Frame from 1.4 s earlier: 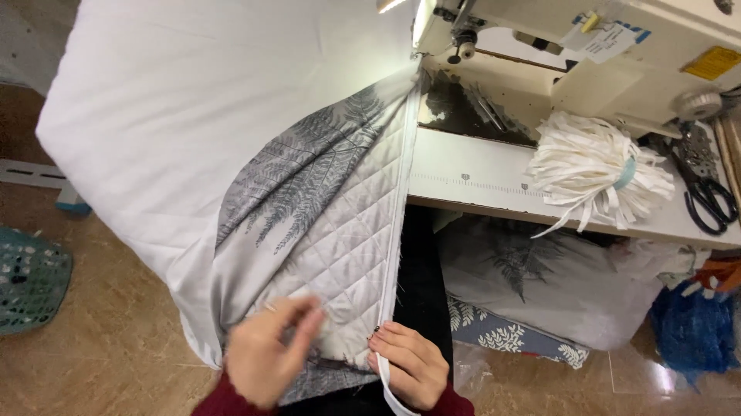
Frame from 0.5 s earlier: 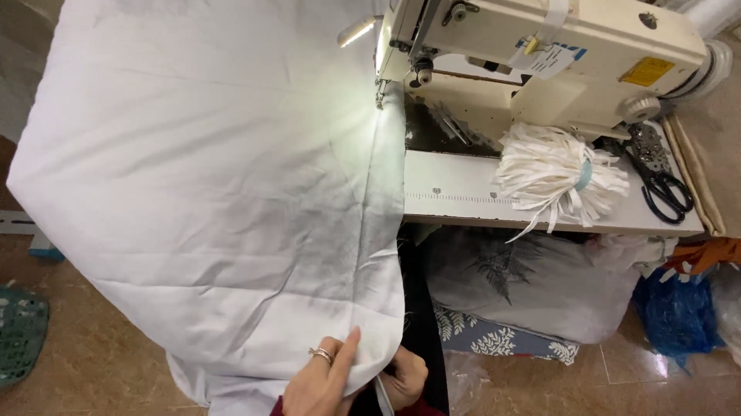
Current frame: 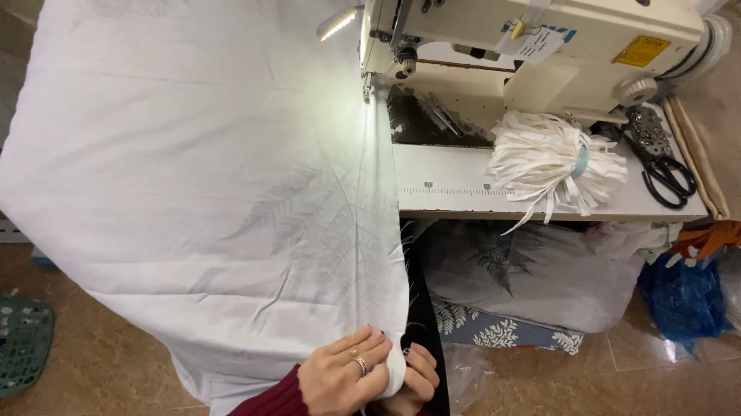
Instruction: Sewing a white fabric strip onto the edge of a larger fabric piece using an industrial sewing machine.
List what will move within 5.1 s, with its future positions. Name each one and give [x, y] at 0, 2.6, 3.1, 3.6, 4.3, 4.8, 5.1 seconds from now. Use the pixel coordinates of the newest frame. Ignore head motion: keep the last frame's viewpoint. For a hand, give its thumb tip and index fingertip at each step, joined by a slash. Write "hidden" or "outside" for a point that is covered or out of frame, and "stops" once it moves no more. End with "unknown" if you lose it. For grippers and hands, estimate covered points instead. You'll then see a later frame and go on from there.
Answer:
large pale gray quilted fabric with fern print: [226, 185] [293, 94] [295, 63] [213, 135] [258, 59] [239, 86] [221, 101]
left hand: [384, 363]/[378, 371] outside outside [64, 122]/[55, 155] outside outside [222, 111]/[208, 88]
right hand: [406, 357]/[403, 351] [395, 180]/[379, 188] [394, 133]/[381, 133] [442, 131]/[443, 118] outside outside [432, 67]/[427, 62]

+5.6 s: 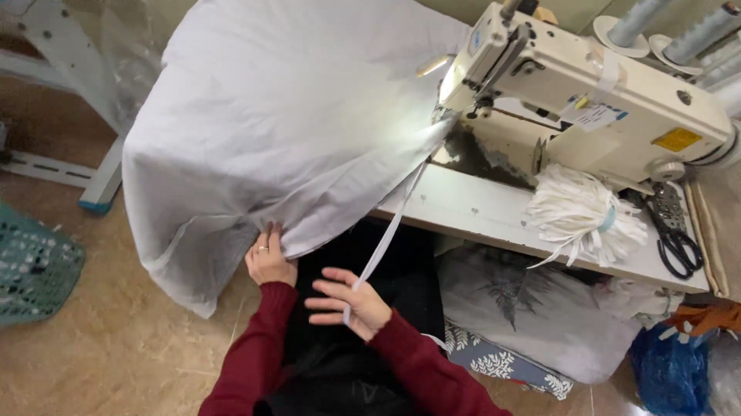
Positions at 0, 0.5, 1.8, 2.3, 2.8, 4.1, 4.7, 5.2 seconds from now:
large pale gray quilted fabric with fern print: [284, 133] [283, 143] [136, 331] [220, 306] [326, 246] [309, 190] [318, 185] [326, 178]
long white fabric strip: [383, 243] hidden [356, 314] hidden hidden [410, 273] [426, 245] [405, 250]
left hand: [285, 248]/[279, 224] [222, 298]/[218, 292] outside unknown
right hand: [321, 286]/[322, 272] [214, 248]/[231, 227] [273, 309]/[283, 248] [326, 320]/[331, 281] [428, 408]/[409, 379] [422, 285]/[434, 267] [454, 286]/[431, 293] [436, 326]/[435, 316]

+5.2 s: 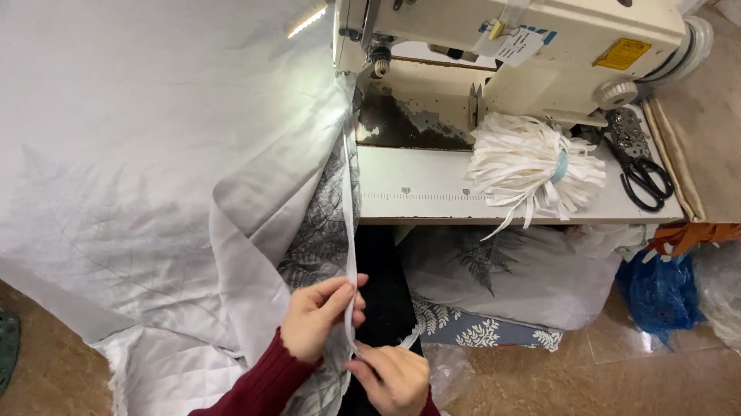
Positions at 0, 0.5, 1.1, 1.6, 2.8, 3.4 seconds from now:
large pale gray quilted fabric with fern print: [185, 202] [185, 202] [184, 203] [183, 214] [185, 220] [198, 220]
long white fabric strip: [350, 243] [367, 226] [351, 248] hidden hidden hidden
left hand: [351, 288]/[363, 279] [368, 300]/[364, 306] [365, 374]/[371, 367] unknown
right hand: [362, 349]/[362, 334] [387, 318]/[396, 326] [339, 282]/[315, 271] [355, 369]/[338, 360] [359, 354]/[364, 356] [367, 369]/[370, 367]

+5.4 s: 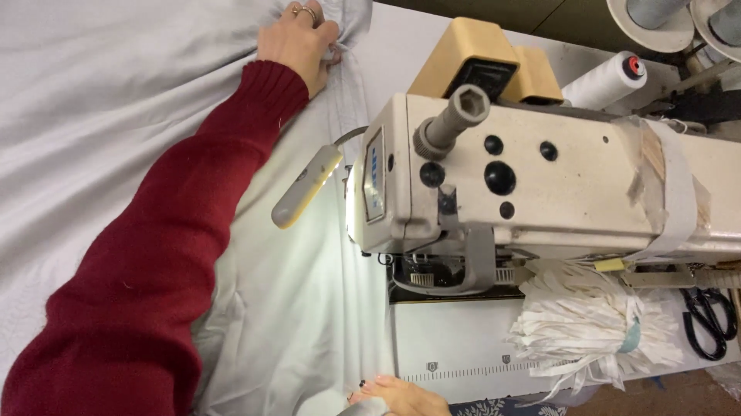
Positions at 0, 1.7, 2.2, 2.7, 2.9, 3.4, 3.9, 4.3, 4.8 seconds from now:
large pale gray quilted fabric with fern print: [220, 220] [194, 141] [159, 116] [125, 237] [120, 312] outside outside outside outside
long white fabric strip: hidden hidden hidden [342, 321] [337, 362] outside outside outside outside
left hand: [331, 55]/[324, 41] outside [362, 27]/[364, 7] [20, 224]/outside outside outside outside outside outside

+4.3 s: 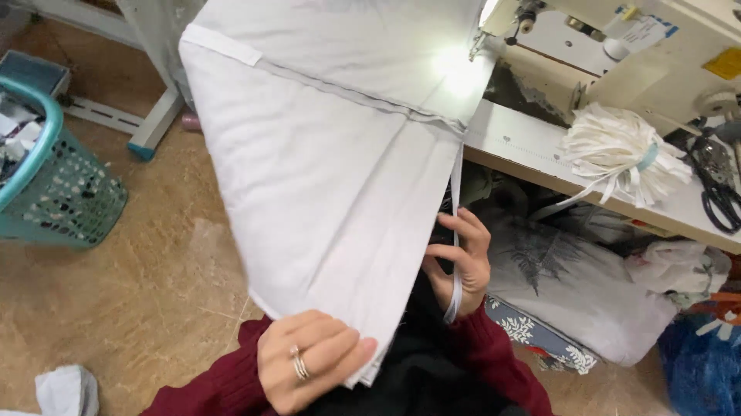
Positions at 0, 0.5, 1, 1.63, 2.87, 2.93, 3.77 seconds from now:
large pale gray quilted fabric with fern print: [336, 156] [350, 123] [345, 99] [366, 57] [362, 72] [361, 74] [362, 85]
long white fabric strip: [456, 208] [462, 228] [472, 189] [486, 173] [439, 217] [435, 220] [450, 209]
left hand: [364, 349]/[369, 342] [413, 369]/[408, 366] [415, 330]/[412, 327] [432, 174]/[426, 161] [439, 258]/[441, 263] [437, 259]/[439, 265] [429, 190]/[422, 174]
right hand: [418, 252]/[424, 253] [479, 242]/[441, 239] [431, 217]/[442, 234] [488, 211]/[477, 226] [443, 227]/[444, 229] [441, 228]/[440, 226] [446, 199]/[442, 203]

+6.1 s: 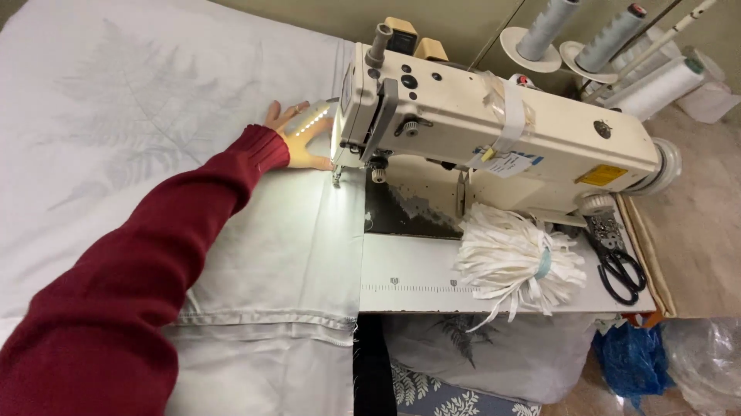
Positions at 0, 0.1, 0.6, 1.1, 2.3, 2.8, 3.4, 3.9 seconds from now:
large pale gray quilted fabric with fern print: [185, 208] [185, 204] [184, 204] [205, 177] [177, 174] [186, 114] [145, 211] [114, 291]
long white fabric strip: hidden hidden hidden hidden hidden hidden [344, 357] [362, 386]
left hand: [335, 168]/[331, 133] [337, 168]/[335, 132] [329, 155]/[328, 140] [334, 99]/[325, 94] outside [328, 64]/[333, 54] [230, 306]/[237, 320] [290, 412]/[299, 404]

